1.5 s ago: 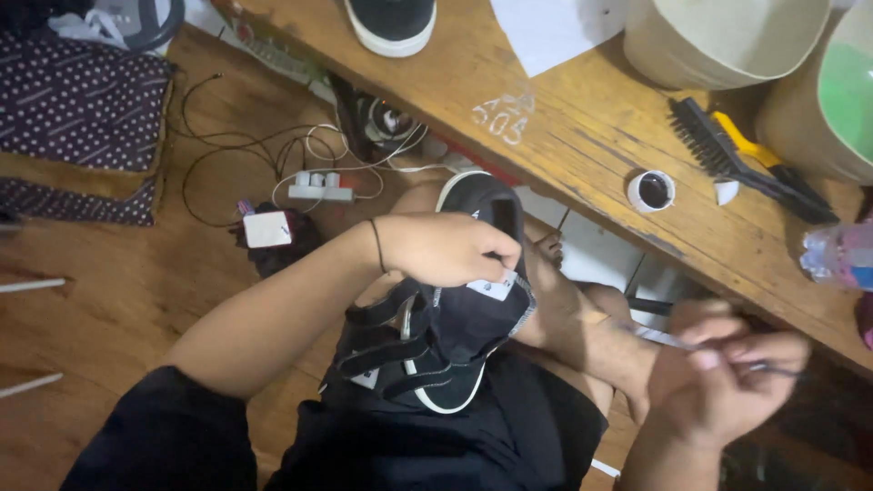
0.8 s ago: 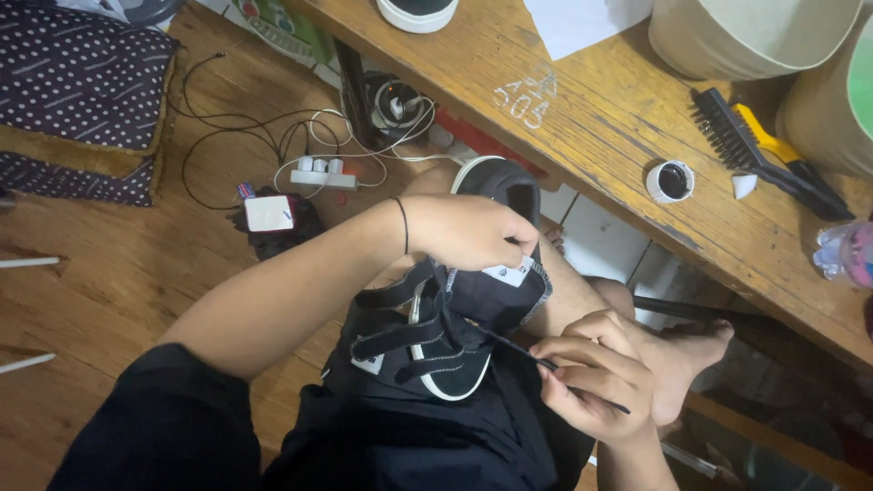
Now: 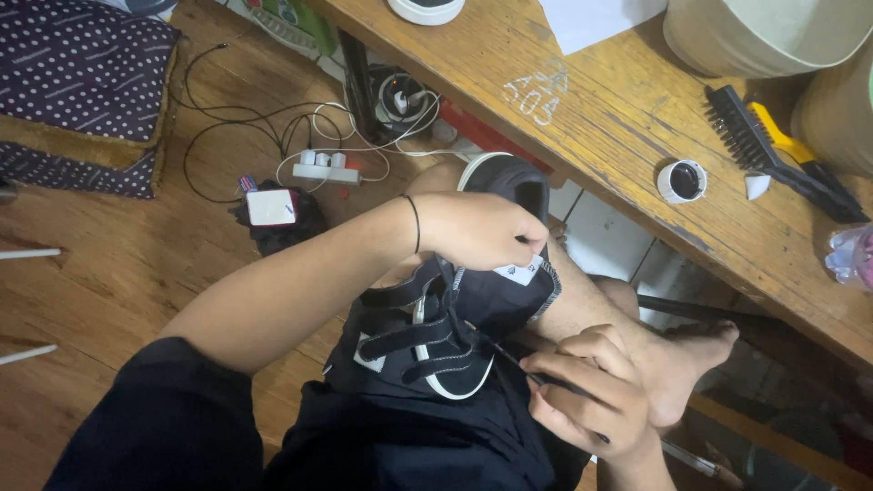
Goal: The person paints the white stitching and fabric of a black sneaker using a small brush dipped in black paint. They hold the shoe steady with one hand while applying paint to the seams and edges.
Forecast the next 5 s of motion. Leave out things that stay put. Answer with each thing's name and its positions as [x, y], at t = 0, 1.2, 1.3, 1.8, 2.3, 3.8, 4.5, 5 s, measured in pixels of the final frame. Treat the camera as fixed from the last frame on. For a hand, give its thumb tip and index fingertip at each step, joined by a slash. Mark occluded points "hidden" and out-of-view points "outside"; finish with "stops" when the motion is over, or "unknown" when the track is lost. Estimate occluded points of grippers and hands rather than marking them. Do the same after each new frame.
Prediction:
black sneaker with velcro straps: [480, 284] [480, 284] [480, 284] [479, 283] [487, 285] [455, 258] [506, 317] [498, 316]
thin black paintbrush: [537, 379] [526, 374] [525, 374] [543, 381] [626, 337] [631, 345] [670, 365] [753, 249]
left hand: [524, 252]/[508, 263] [526, 250]/[510, 265] [526, 250]/[509, 265] [526, 250]/[507, 262] [516, 280]/[501, 290] [440, 233]/[444, 242] [513, 304]/[512, 308] [505, 307]/[490, 315]
right hand: [528, 380]/[545, 396] [523, 379]/[534, 395] [522, 377]/[532, 394] [539, 386]/[553, 399] [645, 349]/[662, 356] [648, 355]/[664, 362] [689, 377]/[733, 393] [751, 249]/[774, 269]

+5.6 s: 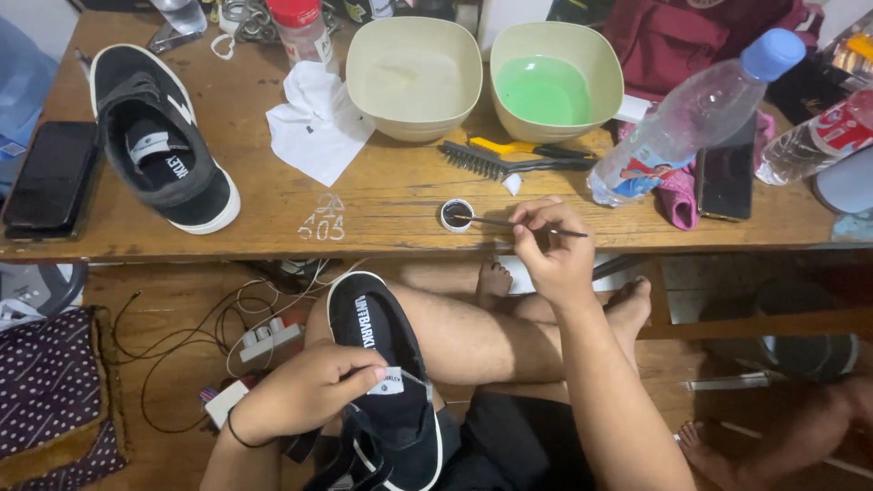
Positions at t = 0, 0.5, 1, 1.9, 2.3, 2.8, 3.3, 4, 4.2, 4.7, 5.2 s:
black sneaker with velcro straps: [386, 382] [384, 377] [380, 368] [373, 374] [374, 376] [374, 376] [376, 373] [369, 375] [373, 377] [384, 364] [384, 364]
thin black paintbrush: [521, 226] [524, 224] [585, 201] [491, 414] [507, 414] [459, 433] [451, 434] [502, 417] [532, 376] [530, 341] [558, 337]
left hand: [383, 371]/[368, 395] [388, 348]/[360, 371] [394, 333]/[381, 352] [384, 345]/[358, 369] [381, 333]/[377, 359] [378, 324]/[353, 353] [381, 325]/[352, 352] [381, 350]/[365, 370] [371, 368]/[378, 373] [277, 366]/[290, 363] [282, 386]/[288, 388]
right hand: [519, 223]/[535, 230] [519, 222]/[535, 230] [582, 201]/[603, 205] [503, 416]/[521, 412] [516, 421]/[537, 420] [458, 437]/[475, 442] [451, 439]/[468, 446] [514, 419]/[536, 420] [546, 376]/[565, 373] [547, 341]/[557, 335] [569, 337]/[582, 340]

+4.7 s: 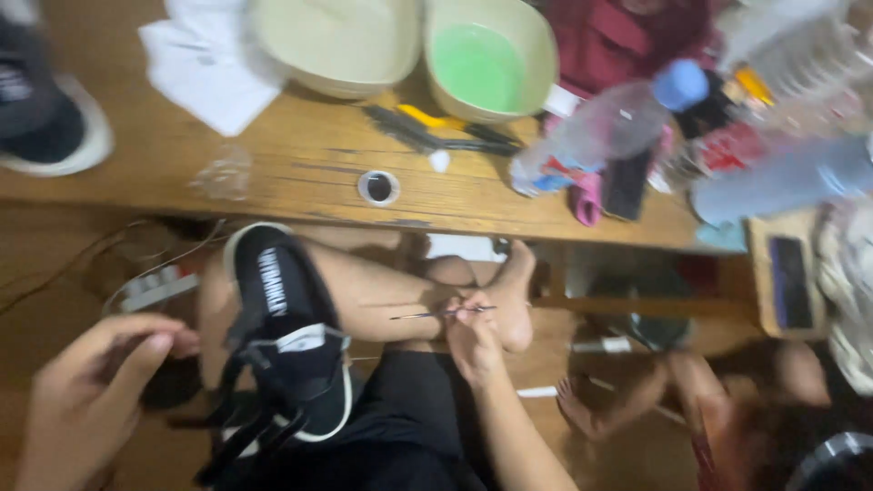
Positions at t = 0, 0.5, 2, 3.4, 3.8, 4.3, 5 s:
thin black paintbrush: [443, 314] [469, 313] [484, 225] [438, 352] [391, 396] [369, 396] [360, 404]
left hand: [165, 339]/[182, 334] [173, 354]/[180, 357] [296, 314]/[260, 332] [297, 311]/[290, 330] [287, 299]/[277, 334] [294, 300]/[288, 332] [296, 303]/[289, 333]
right hand: [459, 315]/[469, 310] [479, 313]/[490, 317] [476, 218]/[492, 229] [440, 348]/[464, 349] [387, 391]/[399, 402] [366, 392]/[378, 404] [359, 403]/[371, 413]

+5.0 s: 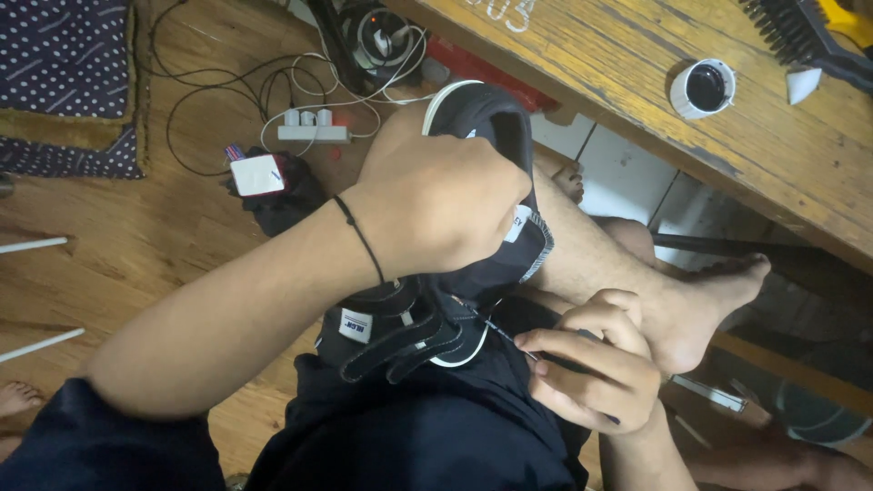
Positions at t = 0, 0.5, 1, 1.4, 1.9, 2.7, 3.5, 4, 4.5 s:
thin black paintbrush: [532, 356] [528, 356] [526, 358] [525, 355] [524, 364] [547, 357] [697, 378] [826, 174] [819, 170]
right hand: [529, 354]/[544, 375] [525, 363]/[536, 376] [523, 360]/[533, 376] [522, 354]/[529, 374] [520, 359]/[530, 381] [533, 350]/[558, 369] [658, 358]/[682, 368] [835, 151]/[859, 188] [826, 146]/[858, 184]

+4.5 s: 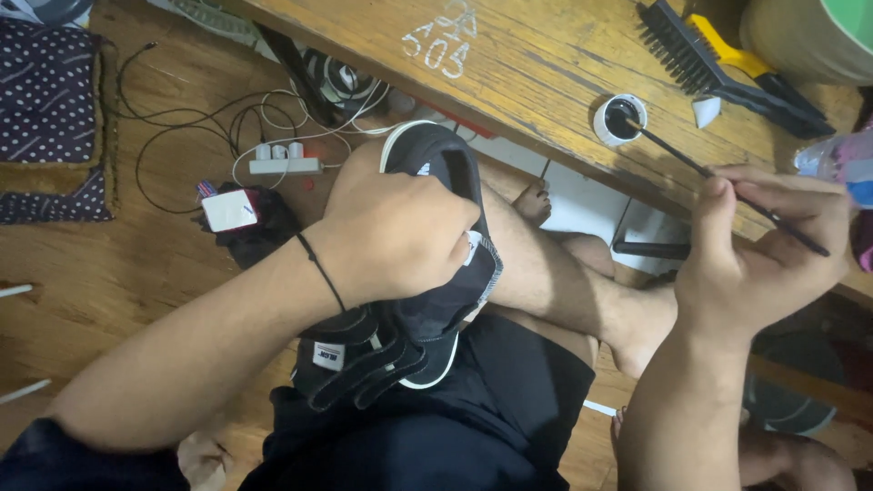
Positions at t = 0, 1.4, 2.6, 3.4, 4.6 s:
thin black paintbrush: [723, 184] [511, 364] [501, 390] [498, 389] [730, 234]
left hand: [464, 231]/[441, 248] [457, 233]/[424, 256] [455, 235]/[437, 258] [450, 231]/[424, 265] [456, 233]/[439, 253]
right hand: [726, 164]/[754, 196] [507, 361]/[530, 379] [492, 389]/[520, 407] [488, 389]/[515, 406] [745, 227]/[762, 252]

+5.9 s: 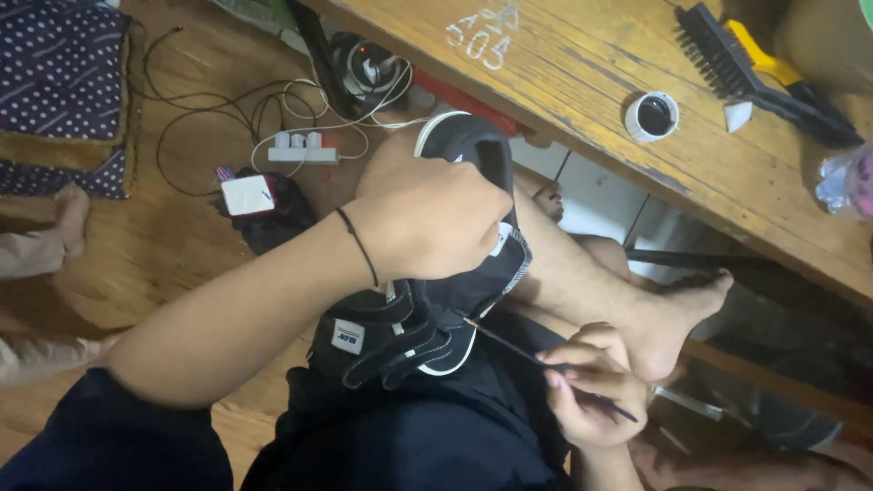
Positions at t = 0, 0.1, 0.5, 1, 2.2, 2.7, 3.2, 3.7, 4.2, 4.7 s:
black sneaker with velcro straps: [457, 250] [456, 250] [456, 248] [459, 246] [473, 241] [477, 241] [474, 242] [459, 244] [449, 248] [451, 252]
thin black paintbrush: [548, 368] [538, 371] [524, 370] [506, 382] [506, 376] [509, 374] [508, 381] [505, 388] [508, 382] [806, 275]
left hand: [488, 220]/[463, 241] [487, 218]/[464, 243] [484, 218]/[451, 245] [481, 226]/[446, 243] [488, 229]/[481, 234] [491, 230]/[482, 233] [487, 223]/[470, 238] [484, 226]/[452, 239] stops
right hand: [551, 371]/[570, 382] [537, 373]/[558, 384] [518, 373]/[537, 385] [502, 386]/[521, 394] [496, 379]/[515, 391] [506, 377]/[523, 397] [502, 384]/[521, 394] [502, 395]/[520, 400] [507, 392]/[524, 404] [842, 296]/[861, 335]

